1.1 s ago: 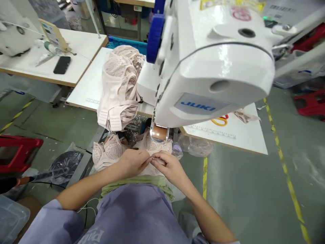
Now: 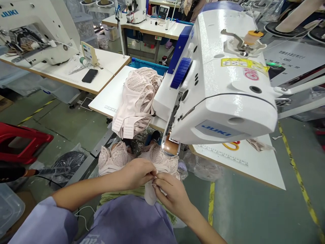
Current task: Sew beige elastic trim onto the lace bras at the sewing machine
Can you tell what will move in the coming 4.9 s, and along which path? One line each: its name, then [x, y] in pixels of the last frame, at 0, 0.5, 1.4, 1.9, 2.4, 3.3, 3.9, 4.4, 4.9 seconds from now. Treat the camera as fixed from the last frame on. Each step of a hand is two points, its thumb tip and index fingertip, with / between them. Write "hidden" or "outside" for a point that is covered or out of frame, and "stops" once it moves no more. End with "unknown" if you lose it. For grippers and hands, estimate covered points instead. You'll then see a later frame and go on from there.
beige lace bra: [160, 165] [161, 164] [172, 170] [172, 166] [171, 172] [169, 162] [176, 162] [180, 159] [180, 159]
beige elastic strap: [155, 177] [160, 168] [172, 164] [170, 167] [173, 160] [174, 147] hidden hidden hidden
left hand: [154, 175]/[155, 177] [160, 165]/[161, 167] [168, 165]/[169, 166] [167, 164]/[171, 165] [170, 159]/[165, 162] [156, 146]/[168, 148] [165, 152]/[172, 147] [162, 150]/[165, 154] [163, 150]/[168, 150]
right hand: [157, 184]/[154, 187] [161, 172]/[157, 173] [174, 166]/[172, 171] [173, 170]/[169, 171] [177, 161]/[174, 162] [178, 151]/[175, 145] [182, 149]/[183, 154] [182, 143]/[181, 144] [182, 145]/[181, 148]

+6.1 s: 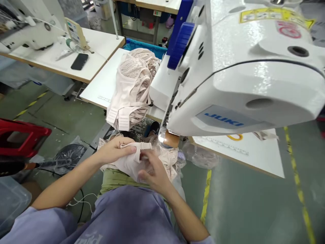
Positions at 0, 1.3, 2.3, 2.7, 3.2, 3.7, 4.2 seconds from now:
beige lace bra: [145, 161] [159, 168] [161, 167] [157, 165] [157, 164] [160, 163] [161, 165]
red and yellow scissors: [235, 137] [235, 137] [184, 176] [166, 168] [163, 169] [176, 171] [234, 130]
beige elastic strap: [144, 146] [159, 149] [159, 148] [154, 149] [155, 148] [154, 143] hidden
left hand: [140, 150]/[136, 156] [153, 151]/[151, 158] [153, 147]/[154, 154] [151, 150]/[153, 156] [154, 148]/[153, 154] [150, 145]/[150, 148] [149, 143]/[146, 147]
right hand: [140, 169]/[139, 158] [170, 155]/[166, 151] [183, 182]/[185, 170] [165, 173]/[165, 164] [161, 175]/[164, 164] [176, 175]/[176, 166] [177, 168]/[173, 163]

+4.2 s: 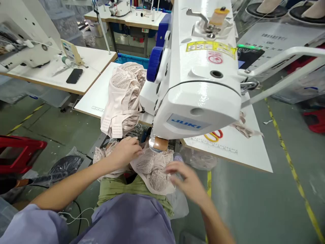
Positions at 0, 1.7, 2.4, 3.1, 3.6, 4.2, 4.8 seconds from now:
beige lace bra: [154, 169] [166, 151] [168, 151] [163, 155] [171, 177] [164, 175] [157, 182]
beige elastic strap: hidden hidden hidden hidden hidden [209, 107] [163, 174]
left hand: [141, 149]/[139, 153] [153, 146]/[155, 144] [157, 147]/[158, 146] [157, 149]/[158, 148] unknown

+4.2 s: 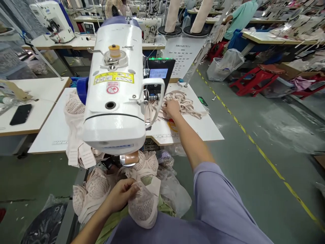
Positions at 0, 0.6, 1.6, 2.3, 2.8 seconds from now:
beige lace bra: [144, 190] [134, 205] [132, 201] [132, 197] [137, 188]
beige elastic strap: [165, 108] [140, 192] [139, 183] [150, 173] [140, 175]
left hand: [140, 184]/[133, 193] [130, 192]/[130, 192] [137, 185]/[126, 195] [135, 182]/[124, 194] [137, 189]/[135, 192]
right hand: [164, 105]/[164, 105] [146, 197]/[146, 194] [143, 174]/[134, 179] [150, 169]/[148, 173] [138, 181]/[135, 183]

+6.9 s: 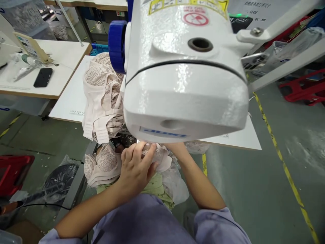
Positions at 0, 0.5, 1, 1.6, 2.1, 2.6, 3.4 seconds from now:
beige lace bra: [158, 157] [159, 157] [154, 158] [148, 157] [148, 156] [146, 185] [133, 164]
beige elastic strap: hidden hidden hidden hidden hidden [140, 186] [119, 162]
left hand: [155, 162]/[154, 146] [153, 159]/[155, 145] [137, 150]/[135, 139] [142, 150]/[136, 154] [142, 151]/[135, 153] [138, 168]/[131, 169] [88, 141]/[91, 146]

